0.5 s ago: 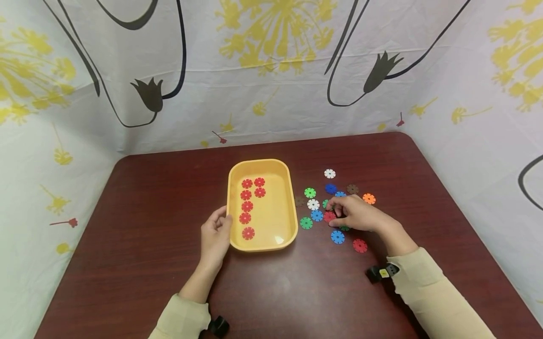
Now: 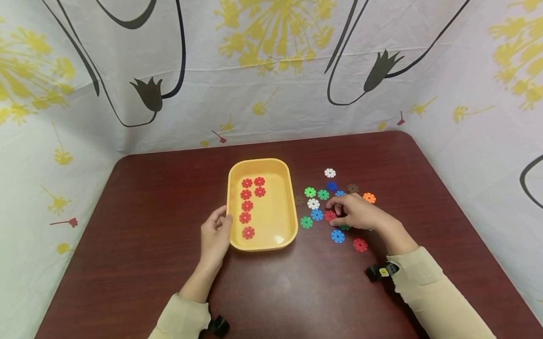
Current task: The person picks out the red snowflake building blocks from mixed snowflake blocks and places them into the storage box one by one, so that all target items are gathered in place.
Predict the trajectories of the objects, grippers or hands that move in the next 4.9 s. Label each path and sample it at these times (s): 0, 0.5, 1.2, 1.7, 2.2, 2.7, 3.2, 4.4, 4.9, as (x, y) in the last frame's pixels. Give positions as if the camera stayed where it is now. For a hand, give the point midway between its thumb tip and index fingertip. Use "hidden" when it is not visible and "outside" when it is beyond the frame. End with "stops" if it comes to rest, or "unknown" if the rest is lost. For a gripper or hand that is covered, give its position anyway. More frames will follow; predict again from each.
red snowflake block: (330, 216) (331, 216) (331, 210) (320, 193) (305, 188) (288, 188) (275, 188) (256, 202) (256, 202)
right hand: (334, 218) (336, 218) (331, 213) (321, 198) (306, 192) (290, 191) (277, 191) (267, 184) (259, 189)

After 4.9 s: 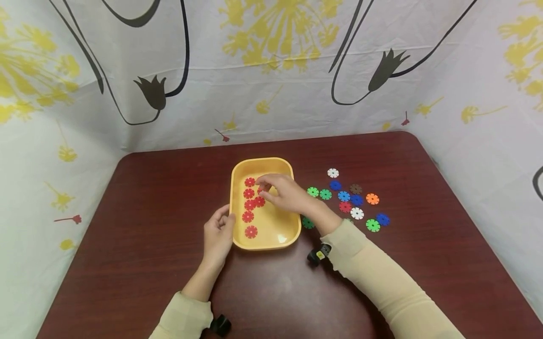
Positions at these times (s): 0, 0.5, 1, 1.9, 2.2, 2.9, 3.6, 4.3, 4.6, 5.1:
right hand: (262, 189) (259, 199) (262, 197) (291, 184) (304, 182) (327, 185) (343, 198) (350, 209) stops

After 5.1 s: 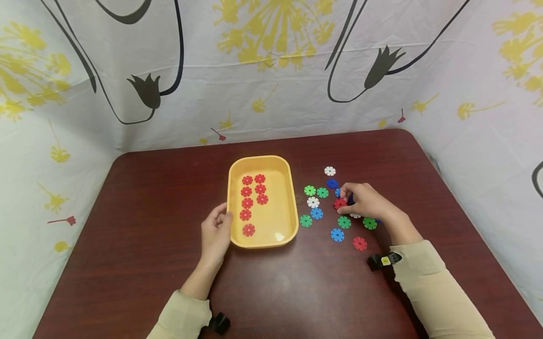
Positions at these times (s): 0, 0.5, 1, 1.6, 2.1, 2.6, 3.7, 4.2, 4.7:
red snowflake block: (340, 203) (337, 201) (328, 191) (315, 181) (302, 181) (288, 183) (261, 197) (261, 207) (264, 210)
right hand: (345, 206) (339, 205) (329, 195) (315, 186) (303, 185) (288, 186) (264, 202) (265, 212) (262, 200)

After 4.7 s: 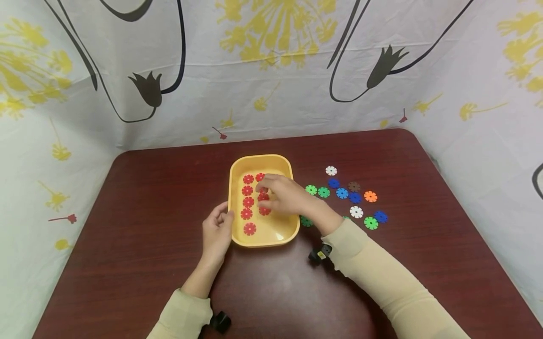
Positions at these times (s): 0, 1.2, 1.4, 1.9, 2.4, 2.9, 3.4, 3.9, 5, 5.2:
red snowflake block: (361, 243) (361, 243) (361, 243) (361, 243) (361, 243) (360, 243) (358, 234) (356, 231) (327, 207) (315, 205)
right hand: (263, 199) (320, 198) (329, 201) (342, 212) (354, 226) (360, 241) (361, 240) (358, 236) (329, 214) (316, 211)

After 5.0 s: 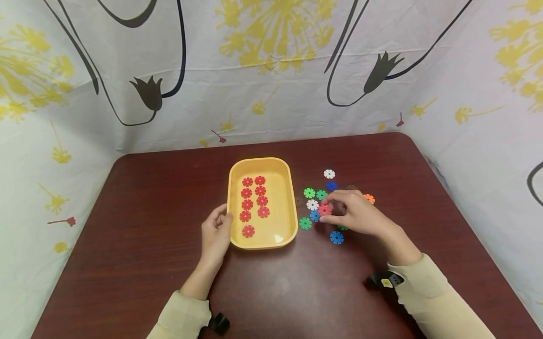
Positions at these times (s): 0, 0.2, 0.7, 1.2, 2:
red snowflake block: (325, 209) (313, 207) (283, 210) (269, 211) (262, 222)
right hand: (327, 216) (314, 213) (286, 214) (272, 215) (266, 226)

